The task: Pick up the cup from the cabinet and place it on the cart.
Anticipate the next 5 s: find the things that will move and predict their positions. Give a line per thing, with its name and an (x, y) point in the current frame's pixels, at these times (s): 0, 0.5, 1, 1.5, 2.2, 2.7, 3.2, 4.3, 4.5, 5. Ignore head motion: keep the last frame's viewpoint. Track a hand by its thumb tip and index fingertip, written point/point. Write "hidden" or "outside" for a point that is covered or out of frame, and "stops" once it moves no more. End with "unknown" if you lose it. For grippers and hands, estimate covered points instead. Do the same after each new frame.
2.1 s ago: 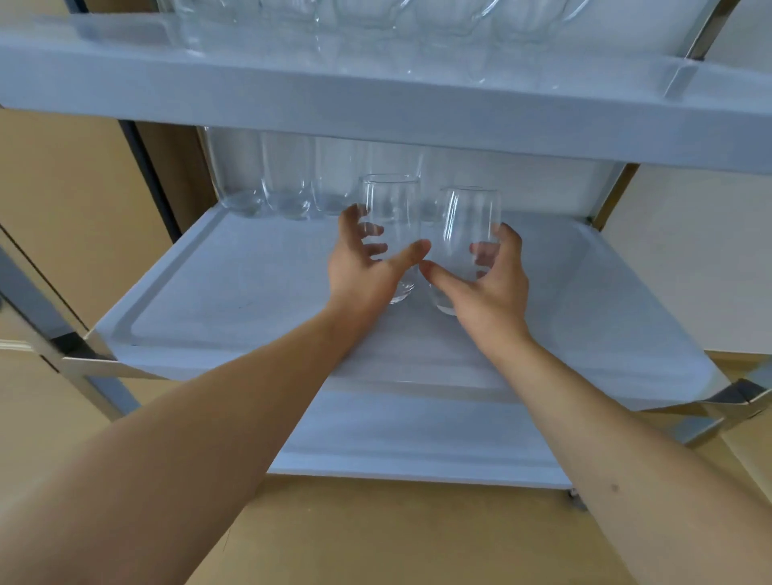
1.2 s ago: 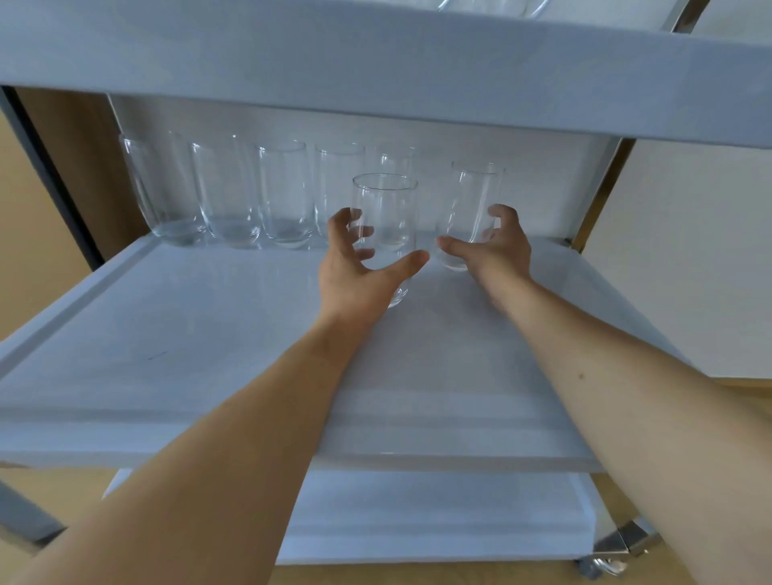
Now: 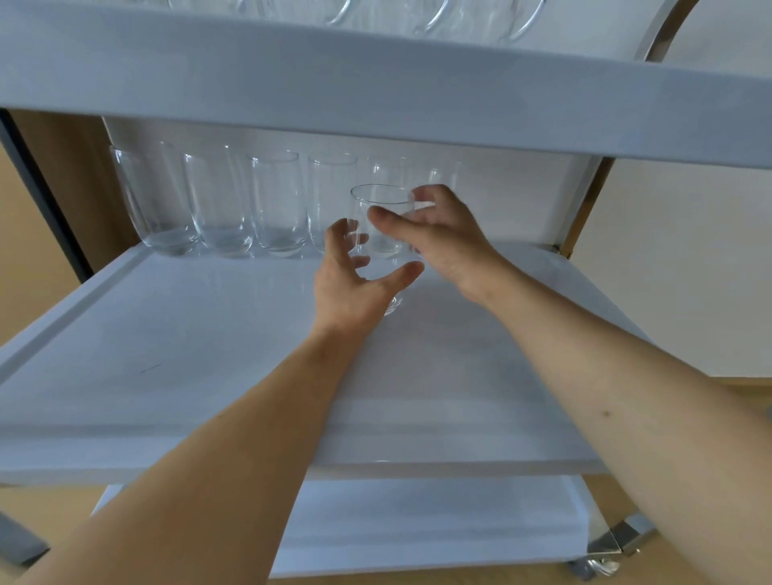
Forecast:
tall clear glass tumbler: (381, 246) (439, 235) (514, 228) (501, 220) (490, 216) (489, 217) hidden hidden hidden hidden
left hand: (421, 262)/(358, 221) (436, 288)/(383, 233) (437, 306)/(429, 296) (436, 306)/(428, 294) (436, 306)/(426, 293) (437, 307)/(427, 297) (447, 345)/(430, 336) unknown
right hand: (367, 212)/(402, 200) (414, 225)/(452, 202) (493, 206)/(535, 190) (485, 197)/(528, 182) (476, 195)/(514, 180) (467, 267)/(508, 240) (475, 357)/(496, 322) unknown

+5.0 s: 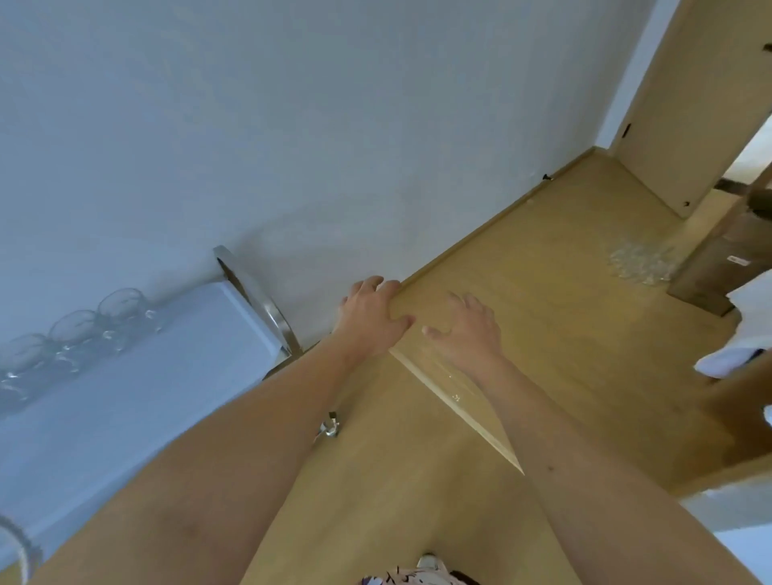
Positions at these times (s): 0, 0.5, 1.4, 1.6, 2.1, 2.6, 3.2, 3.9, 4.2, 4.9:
left hand: (411, 315)/(396, 282) (519, 234)/(513, 203) (682, 93)/(707, 58) (752, 85)/outside outside outside outside outside outside outside
right hand: (425, 325)/(448, 294) (534, 266)/(563, 238) (694, 128)/(748, 108) outside outside outside outside outside outside outside

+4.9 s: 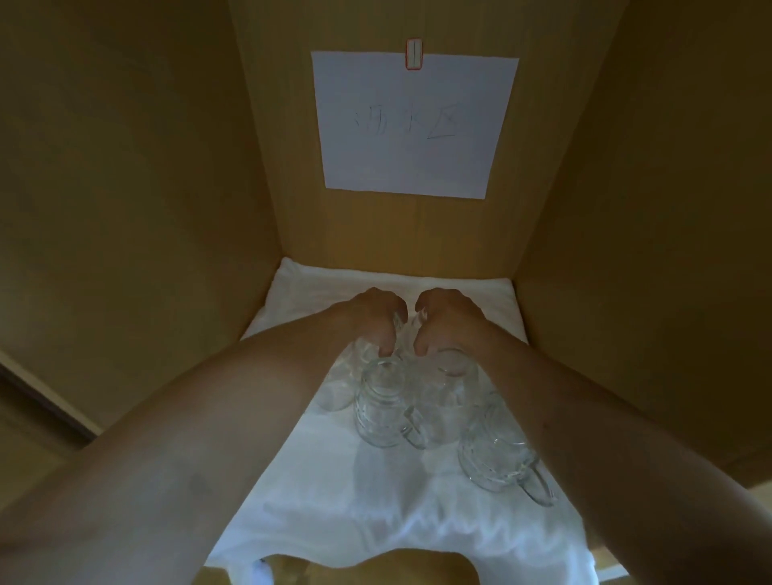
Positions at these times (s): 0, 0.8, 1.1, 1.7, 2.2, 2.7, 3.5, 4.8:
dimpled glass mug with handle: (386, 337) (352, 178) (347, 152) (343, 225) (449, 529) hidden hidden hidden
tall clear glass tumbler: (432, 333) (453, 202) (458, 198) (521, 272) (753, 584) hidden hidden hidden
left hand: (382, 357)/(405, 320) (361, 158)/(320, 149) (341, 136)/(343, 141) (370, 214)/(374, 213) outside/(502, 462) unknown
right hand: (418, 355)/(417, 310) (422, 209)/(486, 198) (450, 190)/(451, 216) (504, 263)/(477, 252) outside/(616, 509) unknown

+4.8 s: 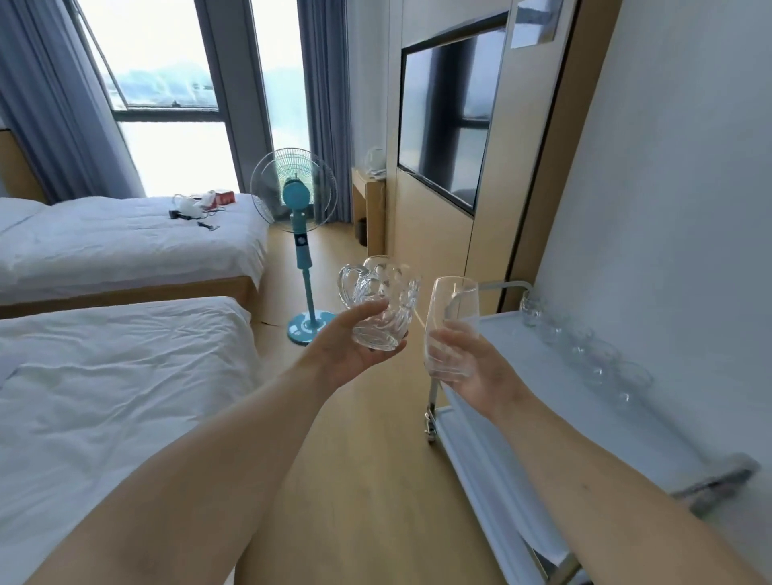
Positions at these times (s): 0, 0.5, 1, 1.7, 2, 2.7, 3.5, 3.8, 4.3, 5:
dimpled glass mug with handle: (385, 304) (449, 265) (480, 265) (511, 292) (524, 316) (560, 363) (570, 381) (568, 383) (553, 388) (553, 376)
tall clear glass tumbler: (451, 328) (495, 279) (519, 278) (538, 312) (546, 344) (593, 400) (601, 412) (599, 408) (585, 409) (583, 409)
left hand: (396, 311)/(399, 306) (456, 269)/(461, 269) (487, 265)/(488, 273) (512, 295)/(516, 303) (525, 315)/(534, 327) (570, 358)/(563, 374) (565, 397)/(560, 367) (562, 399)/(554, 368) (531, 408)/(540, 366) (534, 369)/(580, 376)
right hand: (433, 334)/(432, 321) (480, 281)/(482, 281) (504, 279)/(513, 282) (531, 301)/(529, 316) (545, 326)/(546, 355) (583, 380)/(598, 409) (573, 400)/(606, 416) (570, 397)/(602, 413) (557, 397)/(590, 414) (556, 399)/(591, 415)

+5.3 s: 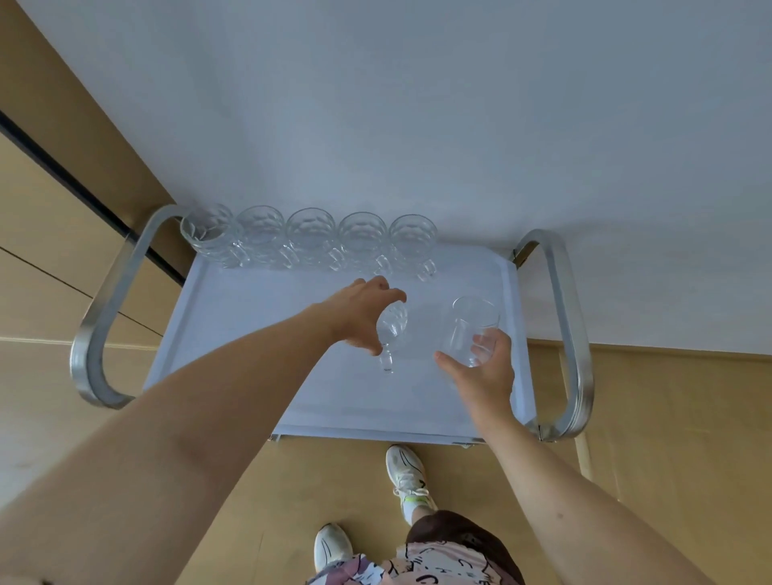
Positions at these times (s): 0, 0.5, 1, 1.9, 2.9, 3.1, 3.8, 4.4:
dimpled glass mug with handle: (385, 323) (455, 253) (471, 244) (463, 251) stops
tall clear glass tumbler: (467, 334) (510, 312) (507, 303) (506, 298) (507, 299) (507, 297) (486, 290) (426, 305)
left hand: (376, 352)/(402, 297) (460, 281)/(471, 221) (476, 268)/(485, 215) (471, 268)/(473, 222) (474, 269)/(477, 217) (479, 266)/(467, 224) (453, 252)/(445, 204) (374, 289)/(361, 234)
right hand: (434, 352)/(476, 330) (476, 329)/(520, 308) (475, 316)/(516, 301) (475, 309)/(515, 297) (474, 313)/(516, 297) (474, 310)/(516, 294) (453, 307)/(495, 288) (388, 328)/(440, 294)

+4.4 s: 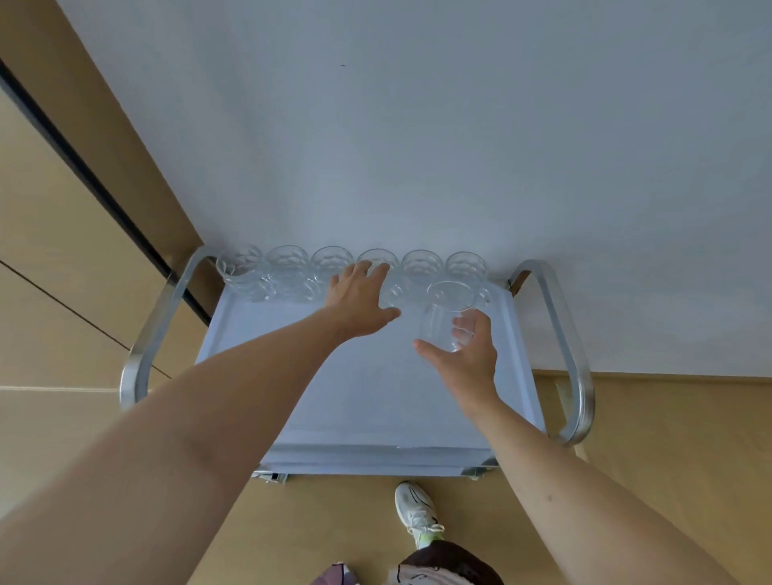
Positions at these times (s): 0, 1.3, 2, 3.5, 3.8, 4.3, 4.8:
tall clear glass tumbler: (445, 320) (413, 507) (389, 468) (452, 387) (455, 370) (463, 344) (461, 337)
left hand: (397, 310)/(383, 264) (376, 505)/(360, 460) (362, 450)/(350, 428) (430, 378)/(427, 367) stops
right hand: (414, 340)/(456, 311) (386, 524)/(417, 485) (369, 477)/(393, 450) (435, 388)/(464, 372) (440, 369)/(465, 360) (450, 345)/(476, 336) (448, 338)/(474, 325)

